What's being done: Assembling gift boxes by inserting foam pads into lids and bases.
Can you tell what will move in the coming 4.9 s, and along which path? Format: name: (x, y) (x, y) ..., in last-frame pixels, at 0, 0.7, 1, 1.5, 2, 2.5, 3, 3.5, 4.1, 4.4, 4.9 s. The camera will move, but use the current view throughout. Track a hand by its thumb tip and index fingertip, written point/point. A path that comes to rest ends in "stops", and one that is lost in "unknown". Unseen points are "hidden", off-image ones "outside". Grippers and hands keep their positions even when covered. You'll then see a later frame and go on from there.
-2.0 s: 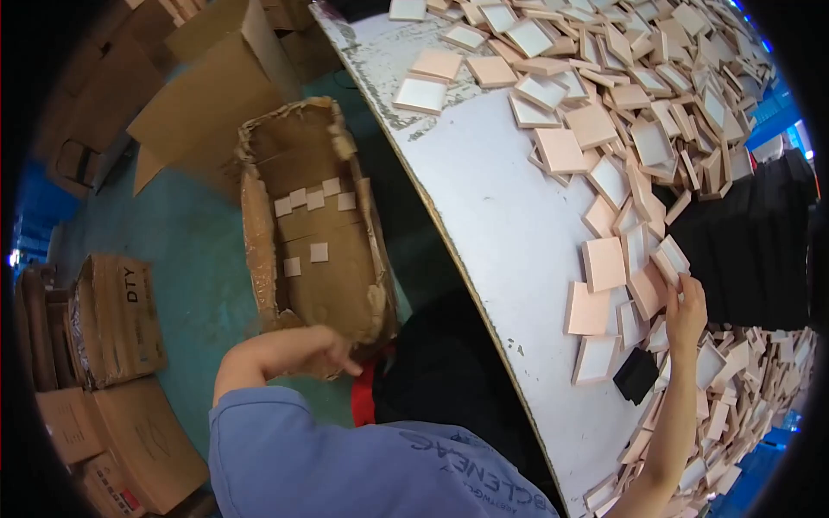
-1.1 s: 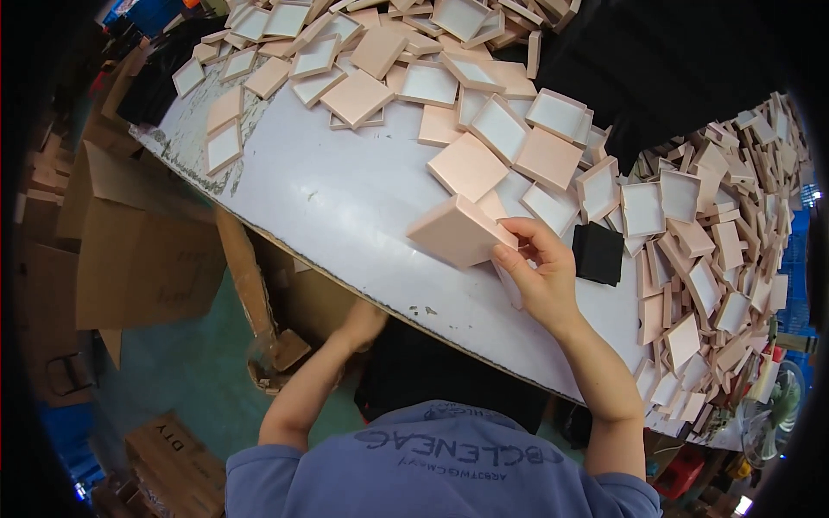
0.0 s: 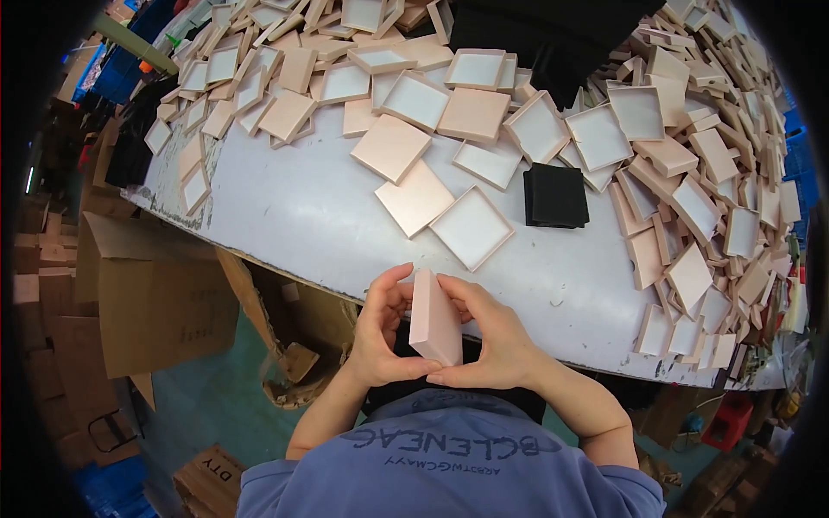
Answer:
pink box lid: (437, 319) (428, 326) (452, 279) (430, 282) (401, 339) hidden hidden hidden hidden hidden hidden
pink box base: (471, 229) (471, 229) (471, 229) (471, 229) (471, 229) (471, 229) (461, 282) (476, 281) (439, 289) (432, 301) (442, 294)
black foam pad: hidden hidden hidden hidden hidden (554, 192) (494, 262) (478, 279) (437, 292) hidden hidden
pink box lid: (536, 127) (536, 127) (536, 127) (536, 127) (536, 127) (536, 127) (536, 127) (536, 127) (465, 254) (434, 282) (443, 283)
left hand: (438, 369)/(411, 265) (417, 371)/(388, 272) (413, 344)/(377, 239) (433, 336)/(400, 221) (383, 351)/(380, 328) (437, 286)/(409, 233) (474, 313)/(460, 229) (469, 321)/(458, 252) (437, 323)/(419, 270) (438, 316)/(406, 247) (427, 316)/(433, 261)
right hand: (433, 378)/(440, 276) (431, 375)/(434, 288) (454, 340)/(456, 244) (435, 346)/(435, 249) (410, 374)/(417, 347) (563, 197)/(569, 163) (514, 299)/(508, 285) (524, 195)/(526, 186) (496, 239)/(492, 225) (457, 273)/(449, 243) (464, 326)/(443, 268)

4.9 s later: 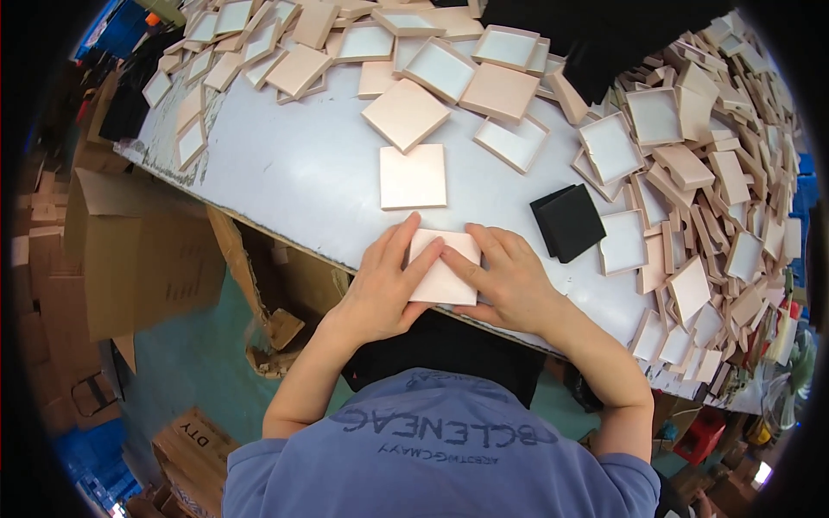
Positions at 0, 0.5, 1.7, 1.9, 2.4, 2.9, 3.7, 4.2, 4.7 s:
pink box base: (443, 277) (410, 318) hidden hidden hidden hidden hidden hidden hidden
pink box lid: (444, 265) (408, 306) hidden hidden hidden hidden hidden hidden hidden
pink box base: (413, 176) (413, 176) (426, 243) (446, 242) (446, 235) (396, 250) (411, 263) (424, 271) hidden
black foam pad: hidden hidden (465, 229) (451, 237) (448, 233) (396, 247) hidden hidden hidden
pink box lid: (610, 148) (610, 148) (610, 148) (610, 148) (607, 132) (497, 175) (416, 253) (429, 256) (284, 282)
left hand: (422, 298)/(435, 241) (394, 326)/(390, 306) (437, 276)/(415, 194) (439, 279)/(425, 197) (440, 271)/(460, 231) (392, 293)/(404, 255) (409, 287)/(402, 228) (415, 283)/(402, 259) (288, 287)/(247, 238)
right hand: (460, 311)/(446, 249) (440, 328)/(452, 303) (480, 274)/(470, 255) (464, 283)/(457, 271) (597, 156)/(604, 154) (505, 189)/(525, 151) (448, 285)/(405, 249) (430, 278)/(439, 249) (543, 239)/(564, 207)

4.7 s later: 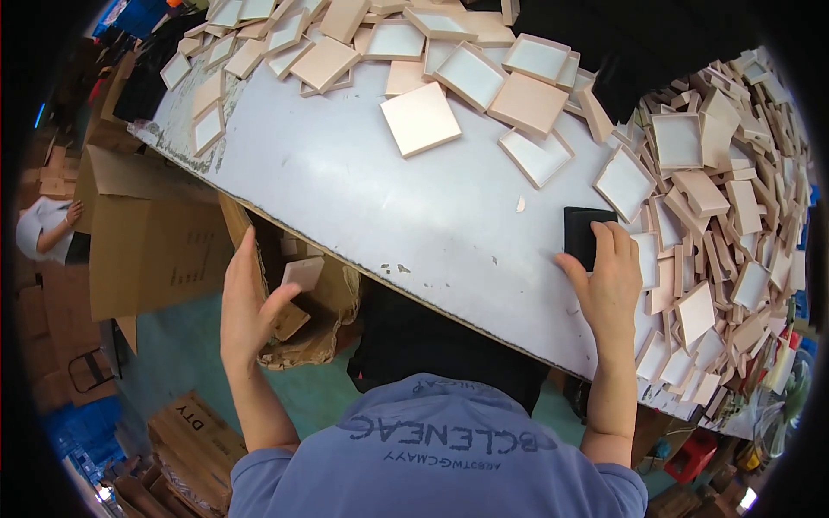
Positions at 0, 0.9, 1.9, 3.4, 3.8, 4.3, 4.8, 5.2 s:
pink box base: (420, 119) (465, 260) (473, 258) (429, 307) hidden hidden hidden hidden
black foam pad: (587, 234) (584, 209) (474, 254) hidden hidden hidden hidden hidden
pink box lid: (624, 183) (624, 183) (636, 150) (428, 290) hidden hidden hidden hidden
pink box base: (471, 75) (471, 75) (471, 75) (471, 75) (471, 75) (458, 83) (499, 247) (510, 250)
black foam pad: hidden hidden hidden (579, 217) (574, 206) (623, 189) (499, 243) (511, 247)
left hand: (305, 280)/(267, 227) (462, 294)/(451, 213) (472, 292)/(487, 250) (415, 313)/(418, 291) (312, 254)/(284, 222) (448, 127)/(448, 117) (487, 280)/(480, 201) (495, 280)/(511, 229)
right hand: (564, 255)/(587, 226) (589, 248)/(601, 226) (608, 178)/(621, 182) (440, 314)/(453, 293) (559, 232)/(585, 196) (626, 215)/(633, 209) (514, 243)/(524, 235) (606, 273)/(621, 269)

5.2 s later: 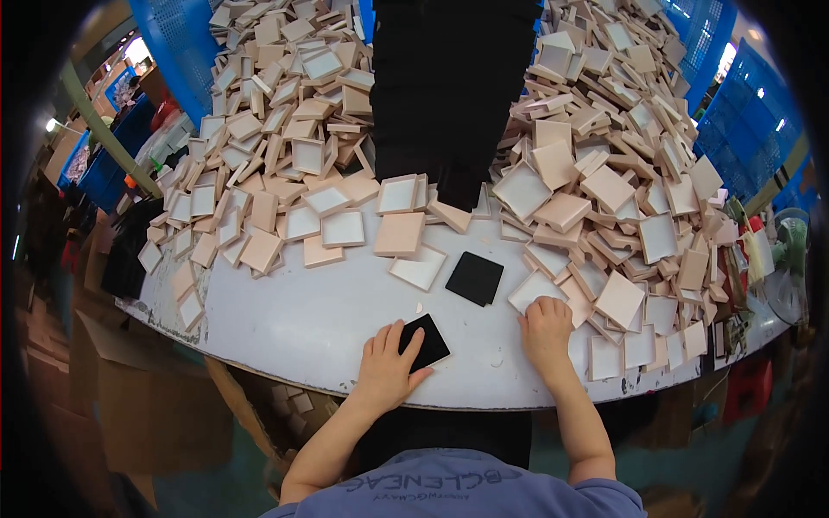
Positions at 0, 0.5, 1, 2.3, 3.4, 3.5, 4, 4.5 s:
pink box base: (421, 344) (420, 376) (404, 372) hidden hidden hidden hidden hidden
black foam pad: (424, 342) (422, 376) hidden hidden hidden hidden hidden hidden
pink box lid: (536, 295) (431, 339) (407, 364) hidden hidden hidden hidden hidden
pink box base: (418, 267) (418, 267) (418, 267) (418, 267) (417, 276) (411, 283) (407, 320) (411, 324)
black foam pad: hidden (472, 278) (472, 278) (471, 277) (470, 252) (460, 266) (410, 318) (414, 321)
left hand: (428, 371)/(420, 330) (424, 396)/(407, 345) (416, 396)/(375, 337) (324, 367)/(295, 330) (414, 303)/(416, 248) (414, 313)/(403, 253) (417, 348)/(402, 291) (418, 351)/(411, 306)
right hand: (519, 322)/(527, 312) (446, 311)/(447, 318) (404, 390)/(403, 332) (474, 287)/(486, 255) (473, 275)/(472, 264) (466, 287)/(462, 278) (432, 334)/(427, 321) (539, 232)/(563, 202)

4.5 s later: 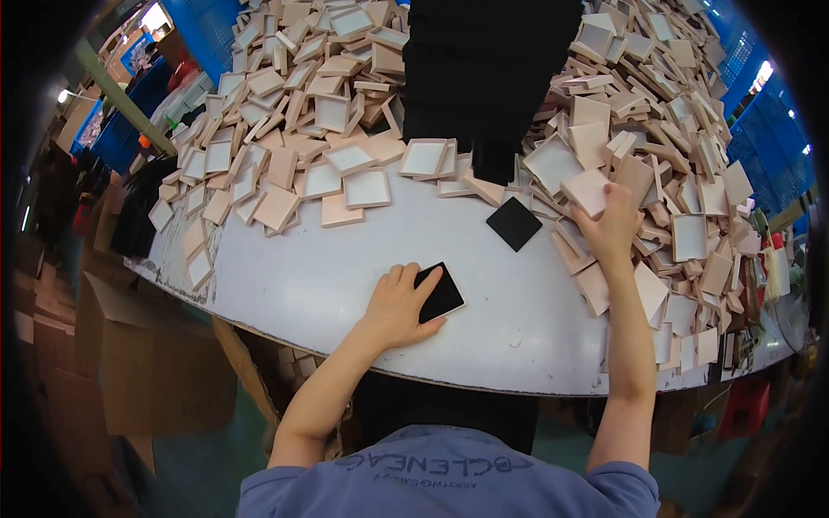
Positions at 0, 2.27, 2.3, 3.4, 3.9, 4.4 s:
pink box lid: (588, 192) (298, 324) stops
pink box base: (350, 158) (384, 174) (394, 190) (410, 278) (424, 286) (432, 286)
black foam pad: (514, 223) (500, 242) (502, 222) (428, 282) (436, 293) (440, 292)
left hand: (437, 322)/(435, 274) (370, 201)/(365, 197) (382, 221)/(376, 218) (412, 320)/(420, 266) (433, 322)/(425, 271) (434, 324)/(443, 276)
right hand: (573, 212)/(601, 184) (499, 251)/(504, 246) (510, 239)/(513, 235) (513, 313)/(508, 295) (451, 285)/(451, 265) (522, 184)/(520, 161)

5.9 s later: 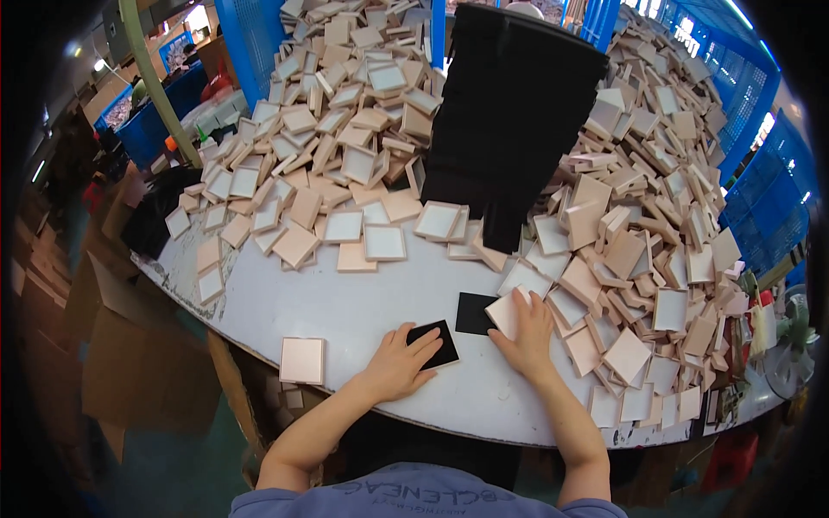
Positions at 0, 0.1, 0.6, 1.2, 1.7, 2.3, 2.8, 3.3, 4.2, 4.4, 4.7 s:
pink box lid: (508, 312) (501, 305) (421, 342) (424, 349) (424, 349) (424, 349) (424, 349) (424, 349) hidden hidden hidden
pink box base: (385, 242) (385, 242) (385, 242) (385, 242) (423, 288) (431, 351) (444, 355) (438, 347) (446, 356) hidden hidden
black foam pad: (474, 313) (474, 313) (474, 313) (474, 313) (464, 309) (435, 349) (443, 346) (439, 340) hidden hidden hidden
pink box lid: (525, 281) (525, 281) (525, 281) (525, 281) (525, 281) (525, 281) (510, 300) (490, 312) (449, 344) stops
left hand: (430, 373)/(438, 344) (429, 376)/(430, 342) (413, 376)/(396, 313) (406, 348)/(396, 301) (396, 311)/(391, 305) (425, 383)/(418, 319) (431, 384)/(442, 339) (430, 381)/(430, 331) (419, 337)/(421, 278) (382, 275)/(372, 234) (384, 286)/(378, 249)
right hand: (492, 335)/(516, 291) (481, 336)/(507, 291) (424, 375)/(410, 329) (435, 366)/(431, 315) (471, 323)/(483, 296) (446, 373)/(438, 358) (514, 319)/(521, 312) (486, 335)/(506, 296) (465, 339)/(466, 291) (501, 251)/(513, 218) (498, 246)/(499, 234)

